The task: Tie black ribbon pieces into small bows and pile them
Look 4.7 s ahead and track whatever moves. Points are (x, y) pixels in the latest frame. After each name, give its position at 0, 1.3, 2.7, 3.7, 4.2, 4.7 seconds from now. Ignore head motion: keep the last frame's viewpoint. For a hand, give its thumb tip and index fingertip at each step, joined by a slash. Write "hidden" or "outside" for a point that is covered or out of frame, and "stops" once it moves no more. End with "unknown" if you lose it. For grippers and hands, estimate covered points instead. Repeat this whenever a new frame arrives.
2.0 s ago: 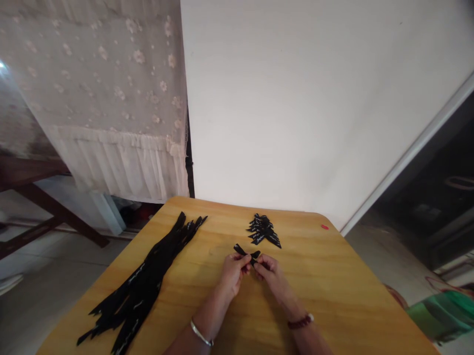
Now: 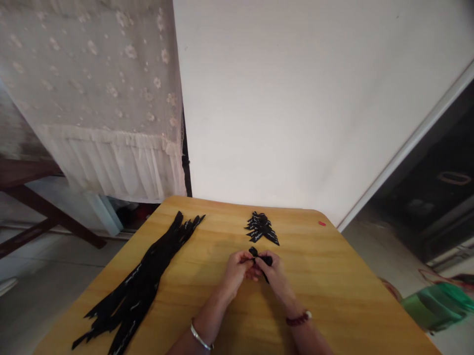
right hand: (255, 257)/(257, 259) (255, 259)/(255, 255) (258, 255)/(262, 263) (269, 248)/(259, 258) (256, 257)/(259, 265) (257, 257)/(262, 266)

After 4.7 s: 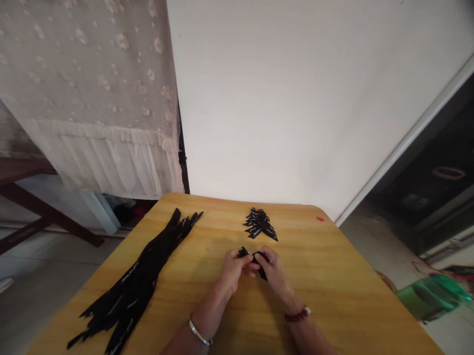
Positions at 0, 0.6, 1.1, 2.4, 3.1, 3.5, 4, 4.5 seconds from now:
black ribbon bow: (253, 256) (256, 252) (248, 251) (250, 253) (251, 255) (252, 254) (255, 254) (262, 249)
left hand: (255, 255)/(252, 256) (247, 245)/(246, 251) (250, 251)/(247, 253) (251, 253)/(249, 251) (252, 253)/(247, 252) (255, 256)/(247, 250) (255, 255)/(250, 250) (253, 251)/(250, 256)
right hand: (255, 253)/(260, 261) (260, 248)/(264, 255) (261, 246)/(254, 256) (255, 251)/(257, 259) (257, 252)/(261, 261) (262, 247)/(261, 256) (256, 252)/(257, 255) (265, 247)/(267, 249)

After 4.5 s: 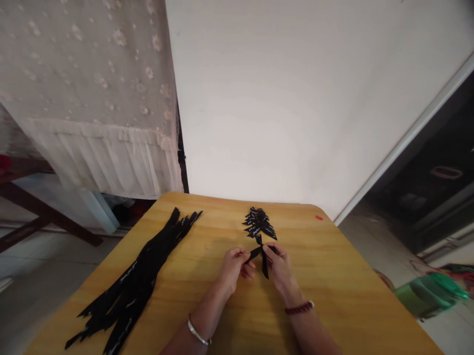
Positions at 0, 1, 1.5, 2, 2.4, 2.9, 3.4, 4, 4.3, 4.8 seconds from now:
black ribbon bow: (261, 248) (253, 254) (251, 253) (251, 254) (252, 255) (247, 249) (243, 247) (241, 245) (250, 253) (256, 266)
left hand: (252, 250)/(249, 255) (255, 253)/(251, 255) (253, 253)/(252, 253) (253, 252)/(250, 260) (254, 254)/(252, 259) (249, 250)/(246, 253) (246, 247)/(242, 251) (243, 245)/(241, 245) (250, 252)/(249, 251) (262, 266)/(262, 266)
right hand: (264, 246)/(266, 249) (254, 251)/(255, 255) (256, 250)/(256, 256) (254, 249)/(257, 258) (255, 250)/(259, 259) (261, 244)/(254, 254) (249, 257)/(250, 264) (254, 254)/(250, 254) (256, 250)/(254, 255) (254, 253)/(253, 258)

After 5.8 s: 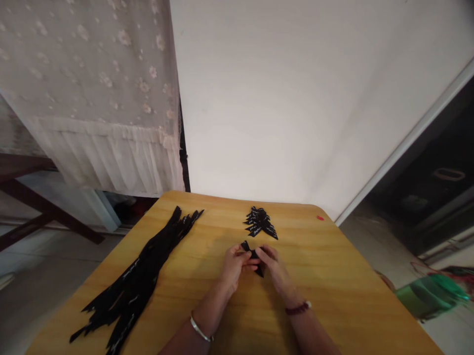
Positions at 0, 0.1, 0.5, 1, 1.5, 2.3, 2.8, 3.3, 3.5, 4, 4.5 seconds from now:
black ribbon bow: (252, 252) (252, 252) (257, 250) (255, 251) (253, 252) (251, 251) (254, 251) (253, 250) (253, 250) (244, 246) (243, 244)
left hand: (254, 251)/(251, 248) (255, 251)/(252, 249) (256, 252)/(253, 256) (251, 249)/(247, 246) (254, 253)/(252, 253) (253, 251)/(250, 254) (245, 242)/(245, 249) (256, 254)/(253, 253) (255, 252)/(252, 254) (247, 246)/(243, 249) (245, 244)/(242, 248)

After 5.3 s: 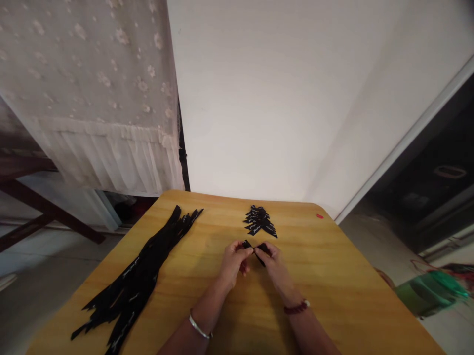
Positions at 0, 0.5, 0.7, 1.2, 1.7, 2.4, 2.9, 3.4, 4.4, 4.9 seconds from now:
black ribbon bow: (254, 248) (256, 248) (256, 248) (251, 249) (243, 243) (250, 251) stops
left hand: (253, 248)/(248, 248) (243, 239)/(244, 241) (251, 247)/(248, 246) (252, 249)/(250, 252) (245, 242)/(240, 244) (253, 250)/(250, 249) stops
right hand: (255, 248)/(257, 254) (258, 246)/(260, 252) (258, 246)/(261, 252) (257, 246)/(257, 254) (251, 255)/(254, 260) (259, 244)/(260, 256) (263, 242)/(258, 253) (257, 247)/(259, 253) (255, 247)/(256, 252) (259, 244)/(260, 256)

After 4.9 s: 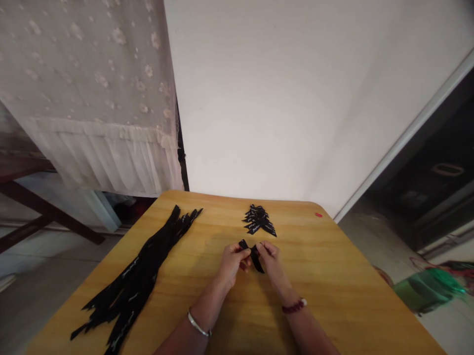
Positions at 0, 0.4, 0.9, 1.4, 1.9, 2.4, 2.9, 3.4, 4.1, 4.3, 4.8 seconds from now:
black ribbon bow: (250, 249) (249, 247) (252, 248) (251, 250) (256, 246) (252, 249) (248, 247) (241, 241) (250, 249) (252, 250) (258, 245)
left hand: (253, 250)/(251, 253) (251, 248)/(248, 250) (253, 249)/(249, 248) (247, 243)/(243, 251) (244, 240)/(245, 241) (254, 251)/(252, 251) (250, 246)/(246, 249) (243, 240)/(238, 243) (251, 247)/(249, 244) (255, 249)/(252, 247) (252, 249)/(253, 255)
right hand: (258, 243)/(259, 255) (263, 241)/(256, 250) (253, 248)/(255, 254) (252, 250)/(255, 256) (259, 245)/(261, 251) (253, 249)/(256, 253) (258, 243)/(254, 251) (250, 255)/(252, 261) (254, 250)/(253, 252) (254, 249)/(254, 253) (261, 244)/(262, 247)

